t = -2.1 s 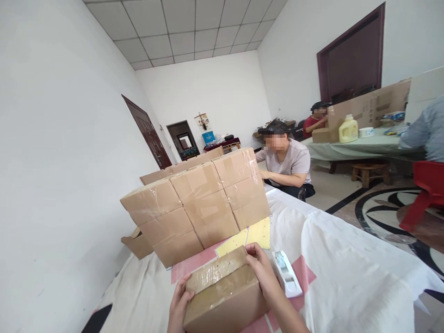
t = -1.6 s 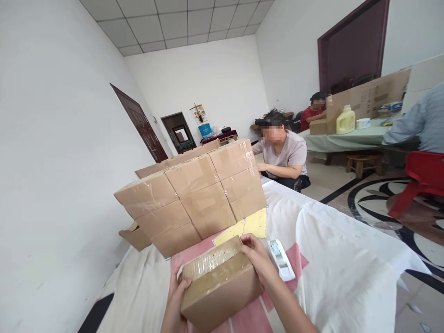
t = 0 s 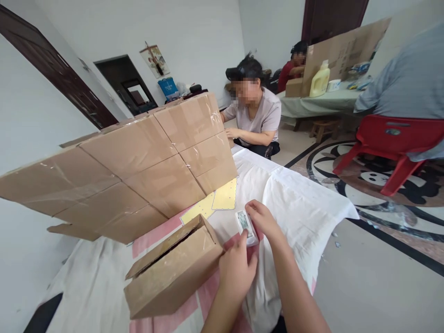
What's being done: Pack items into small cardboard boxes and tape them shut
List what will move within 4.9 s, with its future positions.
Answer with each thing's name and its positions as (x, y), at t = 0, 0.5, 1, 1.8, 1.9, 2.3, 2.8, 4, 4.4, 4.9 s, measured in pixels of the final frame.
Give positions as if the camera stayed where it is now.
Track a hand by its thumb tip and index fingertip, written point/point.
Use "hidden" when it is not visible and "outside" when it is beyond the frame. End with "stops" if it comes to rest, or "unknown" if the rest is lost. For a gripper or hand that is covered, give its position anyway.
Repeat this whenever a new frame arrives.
left hand: (251, 252)/(247, 231) (252, 248)/(250, 232) (249, 250)/(247, 231) (250, 250)/(244, 230) (247, 247)/(244, 235) (246, 241)/(245, 233) (245, 235)/(246, 234) (252, 238)/(247, 234) (247, 231)/(241, 229) (240, 218)/(240, 215)
right hand: (247, 207)/(245, 210) (243, 208)/(241, 213) (243, 205)/(234, 214) (238, 217)/(233, 214) (238, 216)/(233, 214) (238, 216)/(233, 214) (238, 216)/(233, 214) (239, 209)/(233, 214) (240, 207)/(233, 214) (241, 205)/(233, 213)

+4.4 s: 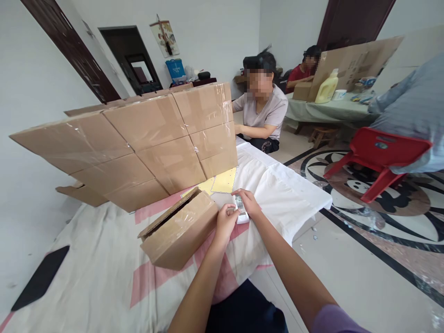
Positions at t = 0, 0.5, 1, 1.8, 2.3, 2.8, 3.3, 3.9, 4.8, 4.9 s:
left hand: (242, 209)/(237, 208) (237, 199)/(237, 197) (235, 207)/(239, 198) (240, 209)/(246, 210) (241, 218)/(247, 218) (246, 224)/(246, 223) (244, 213)/(250, 220) (247, 221)/(252, 226) stops

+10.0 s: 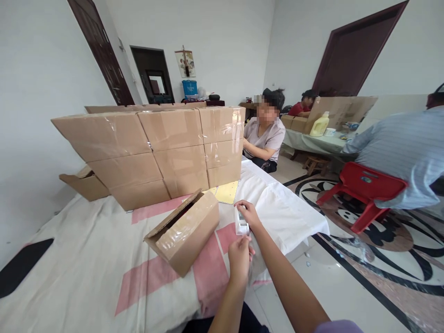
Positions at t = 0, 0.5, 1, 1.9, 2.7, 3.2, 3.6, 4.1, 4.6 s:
strip of clear tape: hidden hidden hidden hidden (239, 235) (220, 230) (202, 213) (179, 212) (175, 215)
left hand: (250, 236)/(253, 243) (236, 224)/(238, 231) (244, 226)/(247, 235) (246, 227)/(247, 234) (240, 233)/(242, 239) (224, 235)/(228, 231) (187, 234)/(188, 231) (175, 230)/(179, 220) (181, 233)/(181, 221)
right hand: (238, 206)/(234, 207) (237, 205)/(234, 206) (237, 205)/(234, 206) (237, 205)/(234, 206) (241, 200)/(237, 201) (223, 227)/(220, 228) (219, 210)/(214, 215) (193, 207)/(196, 213) (190, 207)/(192, 213)

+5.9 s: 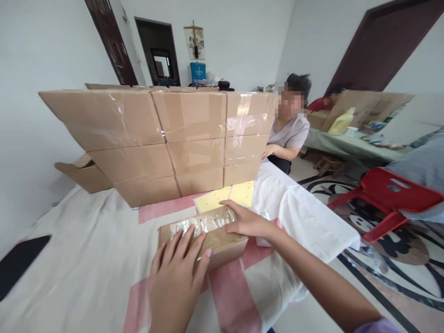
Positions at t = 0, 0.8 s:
right hand: (222, 230)/(219, 204) (228, 229)/(225, 213)

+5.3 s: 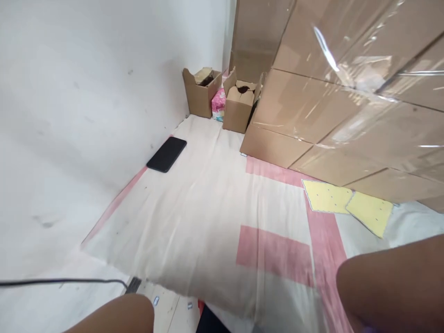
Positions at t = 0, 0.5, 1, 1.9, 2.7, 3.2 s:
small cardboard box with raised flap: (203, 93) (203, 93) (203, 93) (205, 84) (287, 155) (402, 256)
pink tissue pack: (219, 105) (219, 105) (219, 105) (220, 99) (271, 172) hidden

